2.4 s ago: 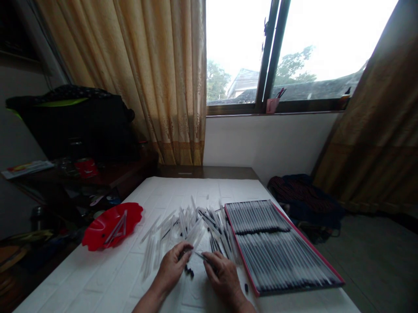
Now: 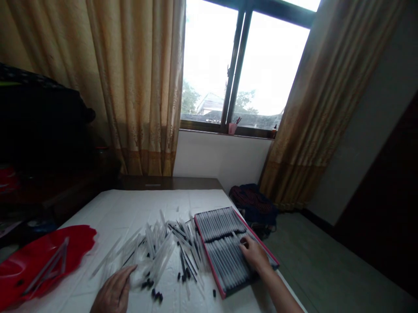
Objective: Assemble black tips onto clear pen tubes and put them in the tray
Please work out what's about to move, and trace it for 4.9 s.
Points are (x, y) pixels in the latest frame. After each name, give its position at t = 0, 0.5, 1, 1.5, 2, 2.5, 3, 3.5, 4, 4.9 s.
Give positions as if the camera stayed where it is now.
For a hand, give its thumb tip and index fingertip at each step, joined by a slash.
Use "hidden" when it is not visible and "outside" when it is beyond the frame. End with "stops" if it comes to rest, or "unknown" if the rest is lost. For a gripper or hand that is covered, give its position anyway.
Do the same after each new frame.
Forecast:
clear pen tube: hidden hidden hidden hidden (196, 238) (199, 252) (198, 268) (196, 267) (194, 267) (186, 272)
thin black ink refill: hidden hidden hidden hidden hidden hidden hidden hidden (170, 255) (168, 280)
left hand: (128, 284)/(135, 268) (123, 284)/(132, 268) (119, 283)/(126, 268) (117, 281)/(124, 268) (123, 286)/(132, 269) (132, 286)/(142, 271) (183, 265)/(180, 265) (179, 262)/(177, 263) (170, 254)/(173, 258) (160, 283)/(163, 286)
right hand: (241, 244)/(240, 243) (242, 247)/(239, 246) (241, 246)/(239, 242) (195, 248)/(193, 249) (196, 243)/(194, 245) (202, 257)/(199, 252) (199, 277)/(195, 267) (197, 277)/(194, 265) (197, 277)/(190, 264) (192, 277)/(184, 267)

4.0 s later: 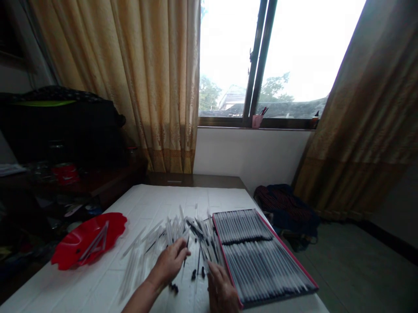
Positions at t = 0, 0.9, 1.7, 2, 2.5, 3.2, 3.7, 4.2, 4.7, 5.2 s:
clear pen tube: (210, 268) (201, 271) (200, 271) (217, 271) (215, 272) (196, 270) (192, 272) (189, 275) (188, 276) (184, 273)
thin black ink refill: (186, 250) (183, 275) (193, 273) hidden hidden hidden hidden hidden hidden hidden
small black pen tip: hidden hidden hidden hidden (193, 268) (186, 269) (183, 272) (181, 274) (180, 275) (175, 272)
left hand: (186, 250)/(189, 254) (175, 276)/(179, 279) (197, 266)/(203, 254) (187, 256)/(190, 251) (192, 275)/(195, 271) (185, 269)/(187, 263) (184, 273)/(186, 270) (179, 276)/(185, 272) (178, 278)/(184, 274) (175, 274)/(179, 270)
right hand: (213, 278)/(206, 263) (207, 278)/(199, 265) (205, 283)/(199, 271) (215, 274)/(213, 264) (214, 276)/(211, 264) (207, 280)/(199, 266) (204, 281)/(197, 267) (202, 281)/(194, 269) (202, 281)/(194, 270) (194, 278)/(189, 273)

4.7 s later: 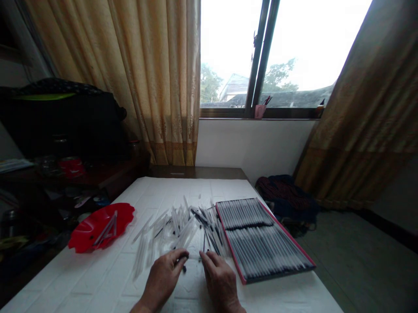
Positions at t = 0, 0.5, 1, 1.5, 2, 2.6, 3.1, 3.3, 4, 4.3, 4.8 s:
clear pen tube: (195, 256) (191, 254) (186, 255) (184, 255) (186, 252) (186, 252) (187, 254) (186, 255) (185, 256) (184, 260) (165, 252)
small black pen tip: (187, 256) (183, 253) (175, 255) (170, 256) hidden hidden hidden hidden hidden hidden hidden
left hand: (185, 258)/(190, 255) (182, 255)/(185, 252) (176, 255)/(178, 252) (170, 255)/(172, 254) (170, 255)/(171, 253) (170, 257)/(171, 255) (170, 259)/(172, 256) (169, 258)/(171, 256) (165, 259)/(169, 257) stops
right hand: (208, 261)/(200, 252) (200, 258)/(196, 254) (196, 257)/(193, 258) (195, 256)/(193, 259) (198, 249)/(201, 254) (200, 245)/(201, 256) (201, 246)/(202, 255) (200, 245)/(205, 259) (199, 246)/(203, 264) (199, 249)/(203, 266) (180, 232)/(179, 244)

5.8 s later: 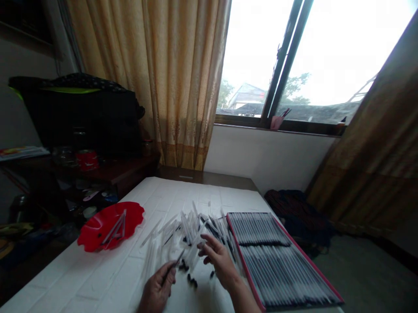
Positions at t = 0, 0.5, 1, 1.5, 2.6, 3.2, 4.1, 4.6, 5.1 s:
clear pen tube: (178, 260) (202, 263) (202, 261) (200, 269) (200, 272) (198, 273) (287, 255) (286, 258) hidden
small black pen cap: (200, 248) (216, 256) (213, 257) (207, 267) (207, 273) (203, 273) hidden hidden hidden
left hand: (175, 271)/(177, 263) (200, 272)/(203, 264) (196, 271)/(202, 262) (192, 275)/(198, 269) (193, 276)/(197, 271) (192, 277)/(196, 272) (190, 274)/(193, 269) unknown
right hand: (202, 243)/(201, 237) (218, 251)/(217, 250) (212, 255)/(213, 253) (206, 265)/(205, 268) (209, 275)/(208, 280) (204, 274)/(202, 279) (297, 236)/(286, 233) (277, 246)/(274, 238) unknown

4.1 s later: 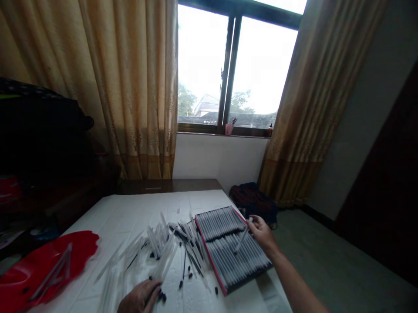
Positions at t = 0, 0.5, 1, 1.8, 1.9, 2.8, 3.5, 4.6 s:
clear pen tube: hidden hidden hidden hidden hidden (203, 267) (201, 268) (182, 269)
thin black ink refill: hidden hidden hidden hidden hidden (194, 259) (188, 264) (158, 270)
right hand: (246, 221)/(240, 221) (237, 234)/(235, 228) unknown

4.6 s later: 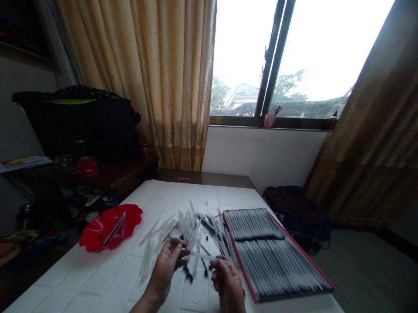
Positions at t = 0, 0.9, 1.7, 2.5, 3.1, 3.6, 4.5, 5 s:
clear pen tube: (209, 257) (220, 254) (213, 259) (213, 256) (209, 256) (208, 255) (196, 262) (194, 263)
small black pen tip: hidden hidden (179, 259) (189, 251) (192, 254) (191, 254) (181, 259) (177, 263)
left hand: (182, 243)/(180, 244) (186, 246)/(186, 237) (175, 263)/(179, 261) (191, 253)/(188, 252) (193, 255)/(194, 248) (193, 256)/(194, 252) (183, 259)/(184, 256) (178, 263)/(180, 259)

